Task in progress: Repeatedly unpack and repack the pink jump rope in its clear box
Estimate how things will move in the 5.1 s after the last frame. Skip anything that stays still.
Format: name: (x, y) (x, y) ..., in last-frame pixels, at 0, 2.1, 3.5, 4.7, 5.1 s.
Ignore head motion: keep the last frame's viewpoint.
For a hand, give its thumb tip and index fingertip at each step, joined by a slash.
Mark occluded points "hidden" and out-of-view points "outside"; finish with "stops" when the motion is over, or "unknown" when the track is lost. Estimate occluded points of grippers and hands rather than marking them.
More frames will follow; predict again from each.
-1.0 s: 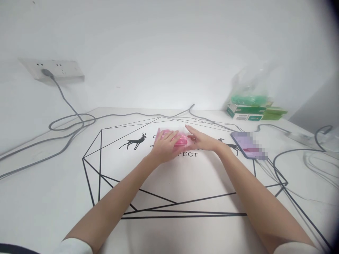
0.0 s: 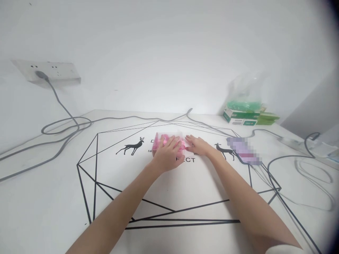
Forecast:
left hand: (183, 154)/(184, 144) (171, 150)/(169, 139) stops
right hand: (187, 149)/(184, 138) (183, 141)/(179, 136) (178, 149)/(177, 139) (179, 153)/(176, 143) (181, 152)/(177, 141)

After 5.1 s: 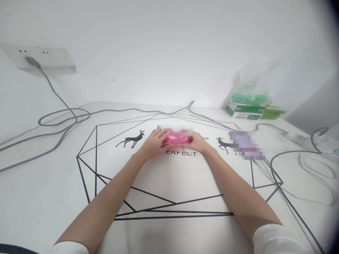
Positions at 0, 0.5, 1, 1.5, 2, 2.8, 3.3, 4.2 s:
pink jump rope: (176, 139) (177, 139) (176, 138) (177, 138) (177, 139) (180, 138) (184, 139) (186, 139)
left hand: (172, 145)/(172, 133) (172, 146)/(171, 134) (194, 158)/(198, 150) (196, 164)/(193, 153) (200, 166)/(195, 153) stops
right hand: (182, 146)/(178, 135) (182, 146)/(178, 138) (184, 146)/(179, 137) (184, 145)/(179, 136) (183, 145)/(178, 135) (186, 145)/(181, 135) (188, 146)/(185, 141) (190, 146)/(188, 140)

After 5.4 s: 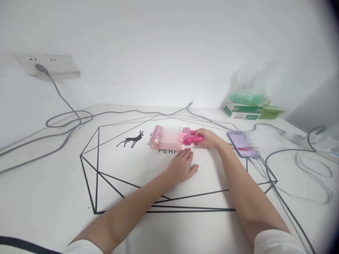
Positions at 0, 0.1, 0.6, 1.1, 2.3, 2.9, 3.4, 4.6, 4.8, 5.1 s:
pink jump rope: (191, 138) (193, 136) (201, 125) (191, 121) (174, 131) (177, 139) stops
left hand: (197, 166)/(192, 153) (197, 166)/(192, 153) (205, 179)/(205, 165) (184, 127)/(172, 118) (169, 132)/(165, 115) (172, 140)/(172, 120) (173, 136)/(171, 116) (169, 120)/(169, 113) (173, 124)/(171, 115) (171, 128)/(174, 117)
right hand: (197, 144)/(196, 140) (198, 143)/(198, 139) (210, 134)/(207, 129) (203, 131)/(198, 125) (180, 136)/(178, 135) (179, 146)/(176, 145) (178, 150)/(175, 146) (175, 150)/(174, 145) (176, 150)/(174, 144) (177, 153)/(173, 145)

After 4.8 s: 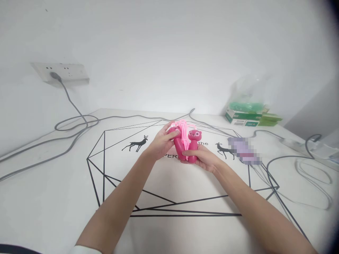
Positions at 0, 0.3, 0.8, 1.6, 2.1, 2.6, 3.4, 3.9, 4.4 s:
pink jump rope: (185, 142) (184, 143) (184, 145) (185, 145) (186, 145) (187, 145) (190, 145) (188, 149) (188, 154)
left hand: (180, 130)/(177, 121) (178, 133)/(180, 123) (175, 135)/(179, 125) (177, 135)/(177, 123) (178, 135)/(175, 122) (177, 134)/(177, 123) (184, 148)/(182, 127) (182, 144)/(183, 130) (189, 145)/(186, 133)
right hand: (183, 154)/(180, 149) (183, 157)/(179, 150) (185, 160)/(179, 152) (183, 159)/(179, 152) (182, 157)/(179, 149) (184, 157)/(181, 150) (195, 162)/(190, 157) (196, 165)/(190, 159) (196, 171)/(191, 164)

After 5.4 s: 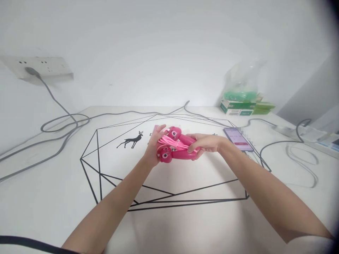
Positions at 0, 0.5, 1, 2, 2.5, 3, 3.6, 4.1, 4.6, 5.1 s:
pink jump rope: (177, 145) (180, 141) (179, 144) (173, 136) (178, 134) (184, 132) (195, 131) (198, 134) (197, 135) (203, 131)
clear plastic box with pink end: (158, 131) (158, 131) (158, 131) (158, 131) (158, 131) (158, 131) (165, 134) (167, 134) stops
left hand: (166, 131)/(166, 126) (172, 132)/(167, 129) (177, 137)/(170, 128) (168, 128)/(159, 125) (176, 125)/(167, 123) (180, 125)/(173, 122) (182, 144)/(185, 141) (182, 143)/(183, 146) (181, 142)/(186, 135) (181, 139)/(184, 135)

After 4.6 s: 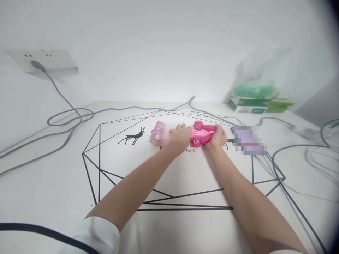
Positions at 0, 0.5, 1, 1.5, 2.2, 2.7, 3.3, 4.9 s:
pink jump rope: (202, 134) (208, 130) (201, 130) (191, 134) (189, 135) (186, 134) (182, 134) (173, 133)
left hand: (184, 141)/(189, 134) (184, 137)/(187, 134) (184, 138)/(185, 135) (186, 141)/(185, 137) (183, 141)/(184, 139) (184, 142)/(186, 130) (184, 144)/(184, 126) (170, 143)/(170, 130)
right hand: (216, 126)/(217, 127) (225, 124)/(225, 126) (218, 122)/(217, 124) (204, 124)/(204, 125) (201, 124)/(201, 126) unknown

